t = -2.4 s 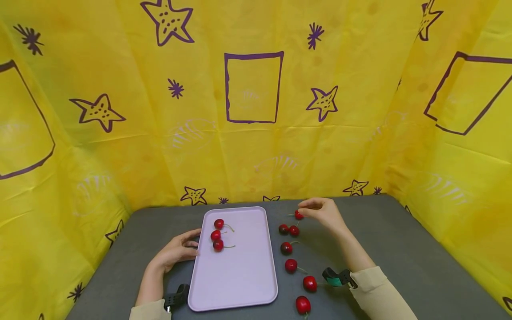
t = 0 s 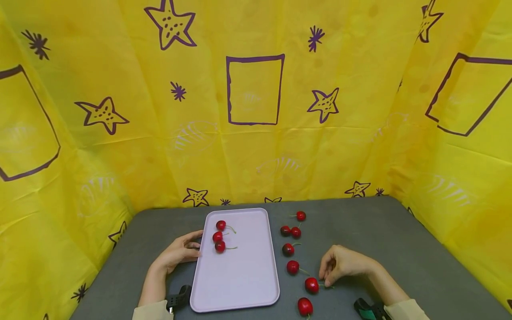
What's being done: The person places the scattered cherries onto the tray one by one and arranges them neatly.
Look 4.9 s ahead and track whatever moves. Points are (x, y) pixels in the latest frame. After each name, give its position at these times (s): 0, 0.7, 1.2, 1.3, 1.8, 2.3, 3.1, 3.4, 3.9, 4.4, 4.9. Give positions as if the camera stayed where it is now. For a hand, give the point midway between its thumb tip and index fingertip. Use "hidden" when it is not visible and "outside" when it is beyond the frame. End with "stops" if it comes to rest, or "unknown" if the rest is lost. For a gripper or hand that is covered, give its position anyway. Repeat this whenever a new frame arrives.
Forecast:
red cherry: (312, 285) (311, 283) (310, 279) (310, 278) (310, 276) (308, 271) (298, 263) (294, 260) (287, 253) (275, 253) (264, 249)
right hand: (323, 285) (323, 286) (324, 283) (324, 282) (323, 278) (321, 274) (311, 266) (307, 262) (297, 256) (285, 255) (275, 251)

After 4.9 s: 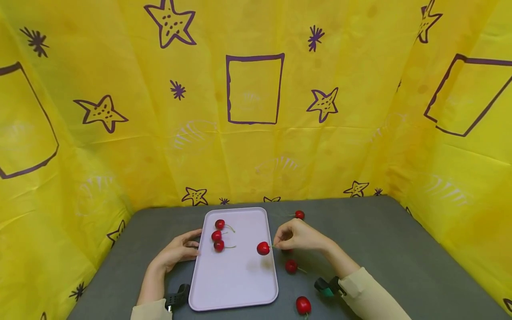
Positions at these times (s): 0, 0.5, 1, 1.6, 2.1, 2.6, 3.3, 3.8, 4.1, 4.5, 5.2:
red cherry: (263, 248) (248, 243) (236, 242) (219, 242) (213, 244) (213, 251) (217, 256) stops
right hand: (274, 250) (258, 244) (246, 243) (229, 244) (223, 246) (222, 252) (224, 257) (225, 258) (226, 258) (225, 257) (234, 240)

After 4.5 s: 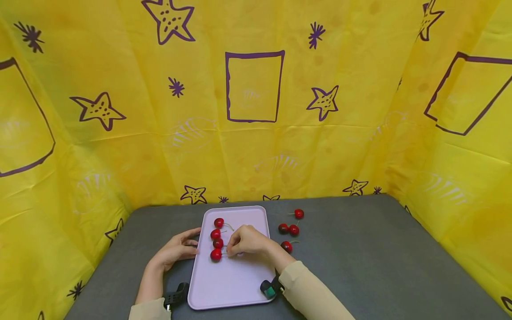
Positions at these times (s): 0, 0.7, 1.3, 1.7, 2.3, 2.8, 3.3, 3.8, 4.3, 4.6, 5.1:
right hand: (224, 256) (233, 240) (242, 233) (263, 230) (282, 240) (290, 256) (295, 277) (298, 289) (300, 297) (300, 300) (299, 305)

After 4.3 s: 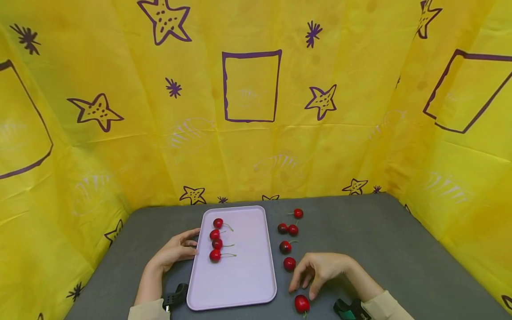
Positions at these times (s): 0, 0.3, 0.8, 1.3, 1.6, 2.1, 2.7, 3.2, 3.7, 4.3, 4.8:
red cherry: (302, 304) (302, 304) (302, 304) (302, 305) (301, 305) (300, 302) (300, 294) (295, 286) (285, 274) (268, 258) (253, 255)
right hand: (298, 297) (298, 300) (298, 305) (298, 309) (299, 310) (299, 307) (298, 299) (293, 291) (280, 277) (259, 258) (248, 254)

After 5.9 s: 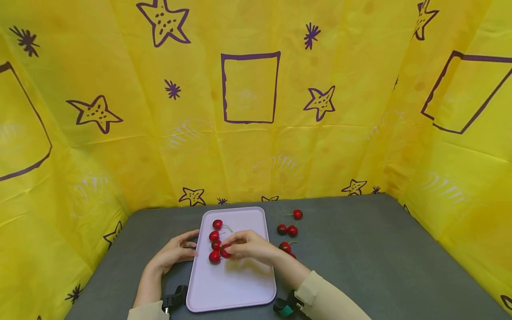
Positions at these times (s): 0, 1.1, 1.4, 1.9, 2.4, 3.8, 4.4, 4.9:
red cherry: (226, 252) (216, 269) stops
right hand: (220, 252) (211, 269) (211, 271) (213, 268) (214, 266) (227, 250) (255, 226) (282, 223)

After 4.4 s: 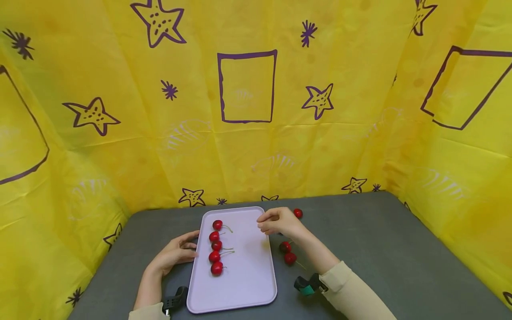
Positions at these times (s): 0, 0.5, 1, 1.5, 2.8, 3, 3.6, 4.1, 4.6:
right hand: (255, 226) (282, 223) (292, 232) (294, 238) (293, 245) stops

